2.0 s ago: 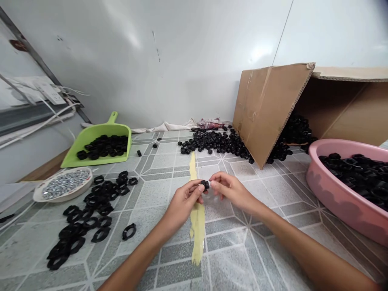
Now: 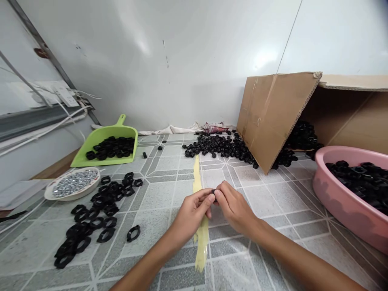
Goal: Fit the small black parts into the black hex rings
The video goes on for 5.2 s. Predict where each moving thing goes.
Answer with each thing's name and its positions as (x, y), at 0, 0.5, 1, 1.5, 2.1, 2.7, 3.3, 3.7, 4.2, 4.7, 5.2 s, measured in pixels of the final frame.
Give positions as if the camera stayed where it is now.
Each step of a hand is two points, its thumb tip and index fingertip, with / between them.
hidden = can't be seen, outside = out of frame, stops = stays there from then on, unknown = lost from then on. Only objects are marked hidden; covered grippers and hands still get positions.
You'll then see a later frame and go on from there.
black hex ring with insert: (213, 192) (217, 198) (216, 202) (216, 197) (214, 196) hidden hidden hidden hidden hidden hidden
black hex ring: (133, 234) (133, 234) (133, 234) (133, 234) (133, 234) (133, 231) (204, 186) (203, 184) (209, 190) stops
small black insert: hidden hidden hidden hidden hidden hidden hidden (209, 158) (212, 188) stops
left hand: (216, 194)/(220, 191) (218, 209)/(222, 197) (217, 198)/(224, 207) (217, 197)/(224, 198) (217, 205)/(218, 193) (138, 230)/(134, 221) (209, 189)/(207, 181) (207, 188)/(208, 180) (214, 194)/(211, 191) (211, 186)/(211, 184) (210, 184)/(215, 194)
right hand: (216, 189)/(219, 201) (216, 185)/(222, 205) (217, 196)/(225, 206) (215, 188)/(219, 203) (214, 188)/(218, 201) unknown

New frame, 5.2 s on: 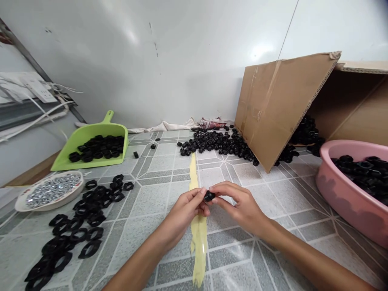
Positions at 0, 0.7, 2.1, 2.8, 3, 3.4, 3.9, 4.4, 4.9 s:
black hex ring: (209, 196) (211, 195) (212, 198) (214, 199) (218, 207) (221, 209) hidden hidden hidden
black hex ring: (90, 249) (90, 249) (90, 249) (90, 249) (90, 249) (90, 249) (90, 249) (81, 255) hidden
left hand: (208, 188)/(214, 198) (210, 192)/(211, 194) (213, 194)/(211, 193) (215, 196)/(212, 195) (219, 199)/(218, 200) (225, 218)/(227, 208) (192, 267)/(192, 233) (88, 252)/(82, 250) (174, 198)/(178, 212)
right hand: (215, 199)/(208, 192) (216, 198)/(211, 195) (215, 194)/(217, 201) (219, 187)/(221, 206) (219, 195)/(225, 209) (219, 194)/(232, 218) unknown

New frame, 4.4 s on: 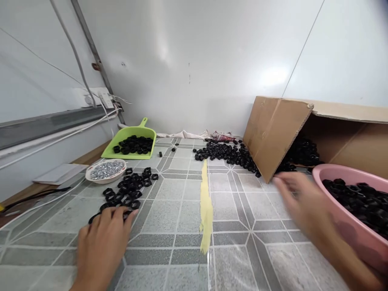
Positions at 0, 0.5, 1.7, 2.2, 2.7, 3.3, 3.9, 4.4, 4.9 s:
black hex ring: (126, 215) hidden (221, 197) (218, 193) (218, 193) (225, 198) (272, 208) hidden hidden
small black insert: hidden (229, 160) (223, 196) (220, 193) (220, 193) (226, 196) hidden hidden hidden
black hex ring: (134, 205) (134, 205) (134, 205) (134, 205) (134, 205) (134, 205) (134, 205) (146, 199) (215, 191)
left hand: (134, 212)/(126, 213) (194, 186)/(193, 198) (223, 193)/(223, 199) (221, 191)/(220, 196) (221, 191)/(219, 196) (230, 199)/(228, 202) (204, 210)/(204, 193) (152, 201)/(152, 195) (217, 185)/(219, 188)
right hand: (263, 177)/(261, 174) (227, 162)/(227, 161) (225, 190)/(225, 205) (222, 193)/(222, 195) (222, 191)/(221, 199) (226, 193)/(230, 206) (256, 213)/(254, 206) unknown

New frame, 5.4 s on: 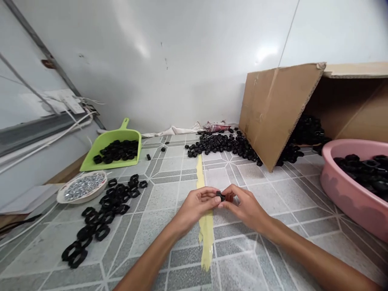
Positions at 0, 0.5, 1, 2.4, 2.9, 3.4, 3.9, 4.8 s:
black hex ring: (219, 196) (220, 198) (218, 195) (218, 195) (219, 196) (220, 197) (221, 197) (224, 203)
left hand: (222, 199)/(221, 192) (221, 194)/(221, 198) (223, 197)/(220, 194) (223, 198)/(218, 195) (223, 199)/(219, 197) (222, 198)/(224, 197) (224, 204)/(224, 196) (225, 209)/(225, 199)
right hand: (219, 203)/(223, 200) (223, 202)/(218, 196) (224, 198)/(219, 194) (227, 197)/(216, 187) (225, 199)/(218, 190) (229, 199)/(218, 193) (226, 198)/(222, 197) (225, 193)/(231, 212)

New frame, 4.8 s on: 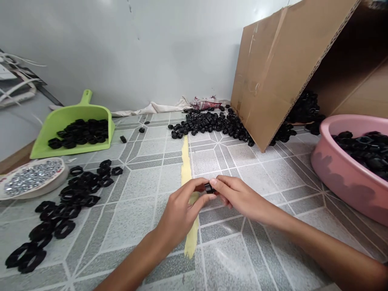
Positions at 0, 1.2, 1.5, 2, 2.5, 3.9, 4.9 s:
black hex ring: (117, 171) (117, 171) (117, 171) (117, 171) (117, 171) (117, 171) (152, 160)
left hand: (211, 196)/(211, 184) (216, 196)/(212, 188) (211, 191)/(206, 182) (214, 197)/(210, 185) (215, 197)/(211, 185) (201, 198)/(205, 200) (154, 160)/(151, 158)
right hand: (211, 179)/(217, 198) (214, 176)/(222, 197) (209, 189)/(213, 197) (210, 183)/(215, 188) (210, 184)/(218, 196) (206, 188)/(212, 198) unknown

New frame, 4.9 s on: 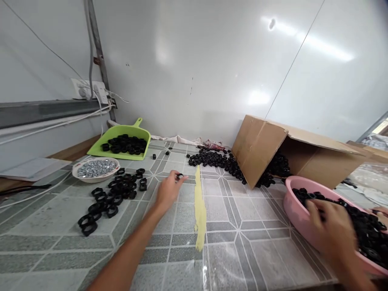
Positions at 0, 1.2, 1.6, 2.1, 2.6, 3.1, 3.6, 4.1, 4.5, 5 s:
black hex ring: (179, 176) (208, 194) (212, 198) (215, 201) (214, 200) (213, 197) (213, 199) (212, 202) (214, 198) (215, 202)
small black insert: hidden (215, 193) (215, 197) (217, 200) (216, 199) (215, 197) (215, 199) stops
left hand: (184, 177)/(180, 175) (213, 194)/(210, 191) (214, 191)/(213, 200) (216, 193)/(214, 199) (215, 192)/(212, 198) (215, 191)/(212, 198) (214, 191)/(212, 201) (215, 192)/(210, 202) (215, 192)/(213, 200) (216, 194)/(213, 202)

